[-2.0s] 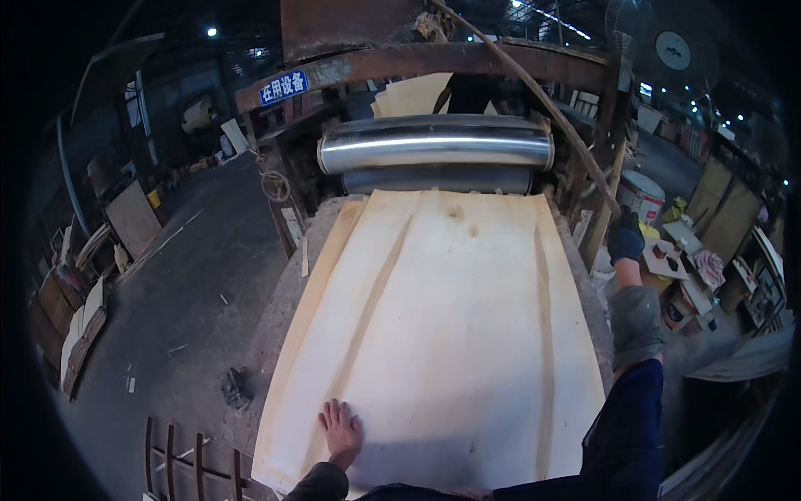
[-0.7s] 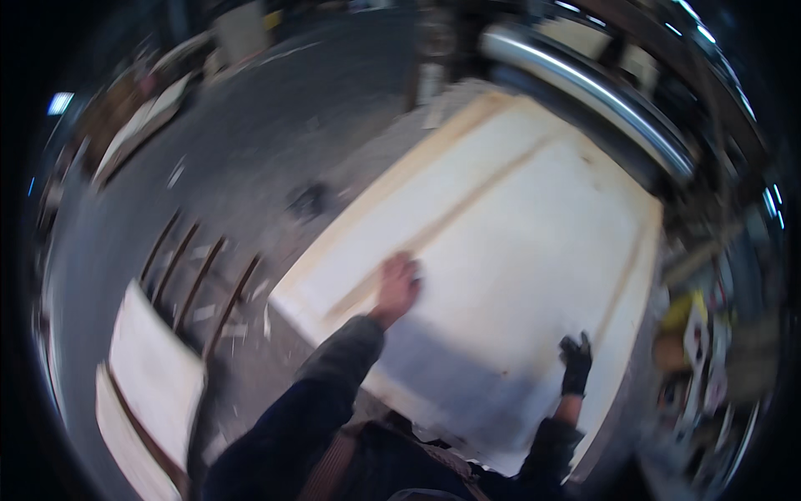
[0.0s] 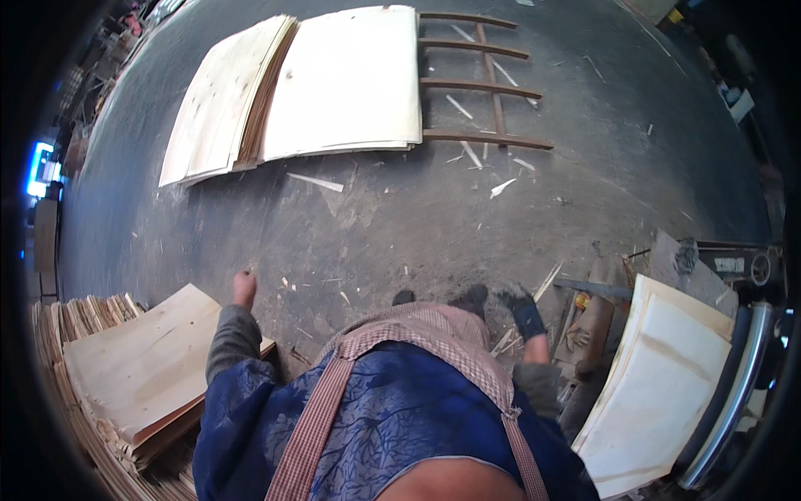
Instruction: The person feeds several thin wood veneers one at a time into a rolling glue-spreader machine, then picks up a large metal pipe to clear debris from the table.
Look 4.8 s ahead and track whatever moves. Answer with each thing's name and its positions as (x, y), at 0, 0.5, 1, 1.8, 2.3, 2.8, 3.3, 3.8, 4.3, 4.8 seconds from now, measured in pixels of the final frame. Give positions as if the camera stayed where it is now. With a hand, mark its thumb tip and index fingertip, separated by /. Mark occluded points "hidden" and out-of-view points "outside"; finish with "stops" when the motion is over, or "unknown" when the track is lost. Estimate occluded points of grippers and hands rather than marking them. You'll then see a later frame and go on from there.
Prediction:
bundle of veneer sheets: (344, 81) (344, 81) (353, 104) (341, 95) (336, 95) (312, 74) (306, 104) (313, 100) (233, 129) (197, 107)
left hand: (253, 274)/(255, 276) (324, 213)/(329, 224) (366, 157)/(374, 168) (363, 148)/(372, 151) (357, 138)/(366, 142) (299, 141)/(302, 144) (306, 149)/(312, 151) (316, 144)/(324, 143) (211, 256)/(227, 266) (64, 116)/(66, 168)
right hand: (503, 293)/(499, 280) (451, 184)/(445, 186) (499, 232)/(493, 229) (418, 138)/(414, 142) (399, 119)/(396, 126) (310, 90)/(321, 89) (288, 131)/(285, 127) (301, 132)/(299, 129) (324, 160)/(319, 172) (331, 168)/(325, 175)

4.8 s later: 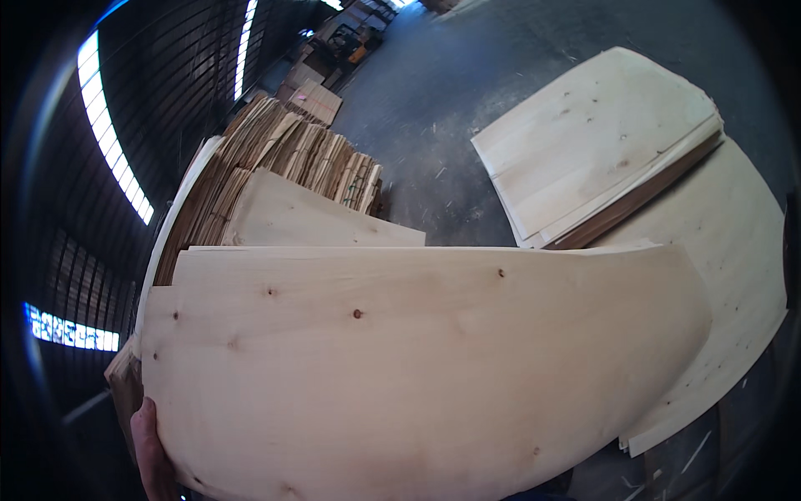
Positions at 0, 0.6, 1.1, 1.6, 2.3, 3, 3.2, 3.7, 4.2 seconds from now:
bundle of veneer sheets: (413, 363) (599, 418) outside hidden hidden outside hidden hidden hidden
left hand: (142, 394)/(170, 391) (212, 386)/(238, 368) (278, 435)/(309, 412) outside outside outside outside outside unknown
right hand: (565, 396)/(558, 388) (608, 468)/(608, 452) outside outside outside outside outside outside outside

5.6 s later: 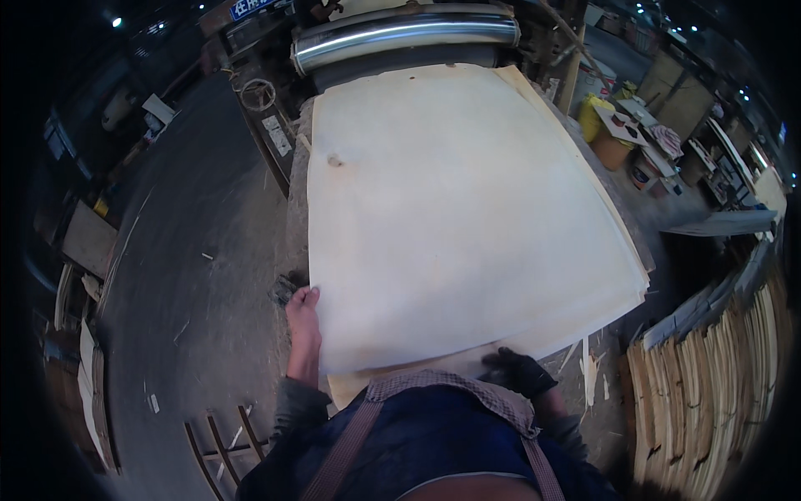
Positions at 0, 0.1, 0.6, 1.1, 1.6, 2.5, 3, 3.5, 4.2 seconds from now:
pale veneer sheet with one knot: (457, 200) (447, 192) (437, 144) (449, 96) (430, 69) hidden hidden hidden hidden
plain pale veneer sheet: hidden (402, 363) (402, 363) (402, 363) (459, 216) (436, 179) (419, 123) (410, 88) hidden
knotty pale veneer sheet: hidden hidden hidden hidden hidden (408, 354) (408, 354) (438, 224) (450, 154)
left hand: (316, 292)/(319, 291) (313, 273)/(316, 273) (313, 254)/(308, 247) (340, 333)/(314, 320) (320, 323)/(315, 318) (305, 277)/(297, 263) (341, 336)/(314, 329) (302, 318)/(297, 310) (339, 335)/(319, 324)
right hand: (504, 350)/(490, 355) (501, 337)/(488, 342) (477, 248)/(470, 255) (456, 208)/(449, 207) (477, 339)/(464, 342) (486, 297)/(477, 298) (453, 226)/(436, 227) (470, 362)/(459, 367) (465, 265)/(449, 267)

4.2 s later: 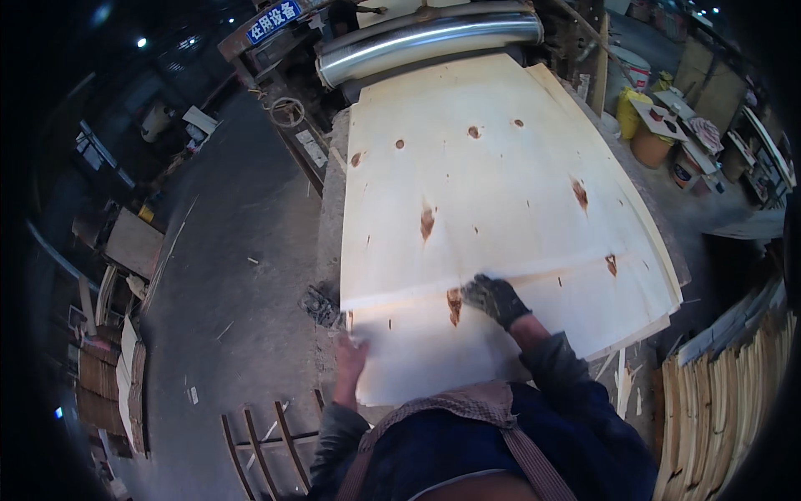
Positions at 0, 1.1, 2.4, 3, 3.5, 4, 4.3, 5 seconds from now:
knotty pale veneer sheet: (463, 169) (414, 83) hidden hidden hidden hidden hidden hidden
knotty pale veneer sheet: (469, 338) (471, 231) (432, 93) hidden hidden hidden hidden hidden
knotty pale veneer sheet: hidden hidden (389, 300) (442, 227) (453, 137) (417, 95) (417, 95) hidden
knotty pale veneer sheet: hidden hidden hidden hidden (474, 313) (476, 234) (459, 243) (473, 141)
left hand: (365, 341)/(348, 330) (342, 323)/(340, 304) (345, 339)/(340, 320) (358, 343)/(354, 332) (370, 357)/(349, 345) (344, 343)/(340, 325) (325, 328)/(323, 306) (374, 360)/(355, 348)
right hand: (489, 278)/(473, 279) (508, 370)/(501, 378) (488, 371)/(476, 372) (485, 373)/(481, 368) (451, 242)/(441, 239) (470, 392)/(460, 381) (506, 370)/(496, 377) (472, 236)/(463, 234)

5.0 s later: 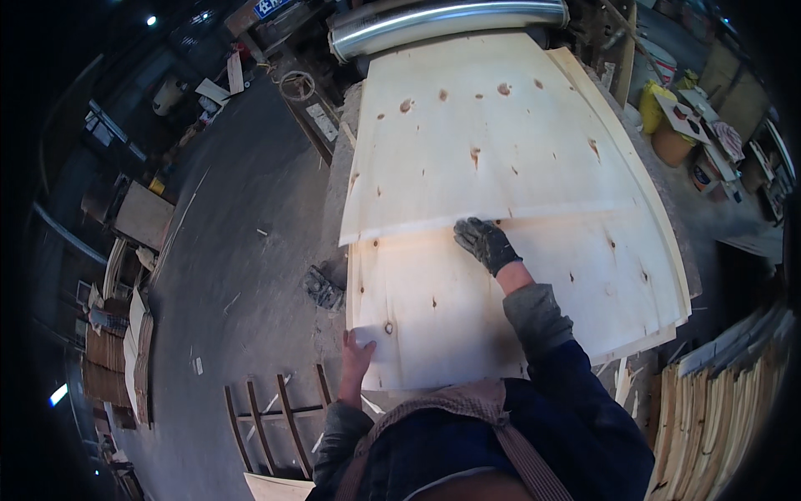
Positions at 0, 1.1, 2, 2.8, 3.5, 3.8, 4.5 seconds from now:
knotty pale veneer sheet: (482, 125) (417, 55) hidden hidden hidden hidden hidden
knotty pale veneer sheet: (482, 307) (465, 221) (452, 90) (452, 90) hidden hidden hidden
knotty pale veneer sheet: hidden hidden (493, 233) (483, 223) (482, 217) (489, 182) (461, 95)
left hand: (373, 345)/(354, 331) (333, 309)/(331, 290) (362, 344)/(352, 327) (374, 342)/(364, 333) (344, 325)/(337, 316) (345, 300)/(342, 295) (353, 324)/(346, 310)
right hand: (478, 224)/(469, 221) (502, 353)/(494, 355) (455, 316)/(446, 310) (504, 372)/(492, 371) (497, 386)/(488, 374) (485, 336)/(482, 330) (458, 311)/(448, 307)

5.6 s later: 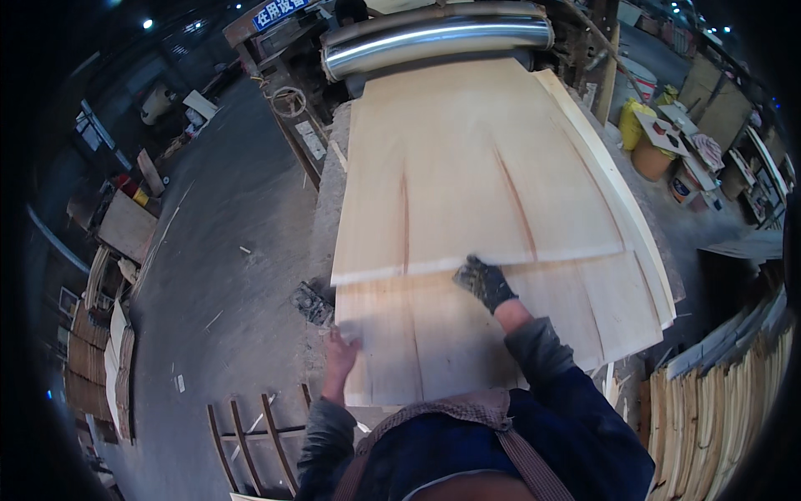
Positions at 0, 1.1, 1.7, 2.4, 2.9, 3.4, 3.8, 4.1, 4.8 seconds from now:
long lever pole: (598, 35) (598, 35) (598, 35) (598, 35) (598, 35) (598, 35) (598, 35) (598, 35) outside
red-streaked veneer sheet: (463, 163) (427, 72) hidden hidden hidden hidden hidden hidden hidden
tan veneer sheet: (463, 332) (462, 237) (472, 154) (447, 95) (447, 95) hidden hidden hidden hidden
tan veneer sheet: hidden hidden (466, 326) (480, 249) (464, 218) (475, 206) (479, 212) (481, 208) (495, 197)
left hand: (353, 338)/(333, 323) (319, 298)/(319, 283) (368, 345)/(348, 331) (342, 330)/(339, 313) (326, 301)/(325, 285) (385, 330)/(370, 308) (417, 335)/(405, 314) (413, 330)/(399, 313) (466, 301)/(448, 287)
right hand: (473, 260)/(466, 259) (497, 386)/(488, 383) (482, 252)/(466, 249) (479, 380)/(468, 381) (494, 356)/(483, 359) (481, 347)/(471, 348) (504, 386)/(494, 376) (616, 260)/(611, 247) (618, 83)/(624, 66)

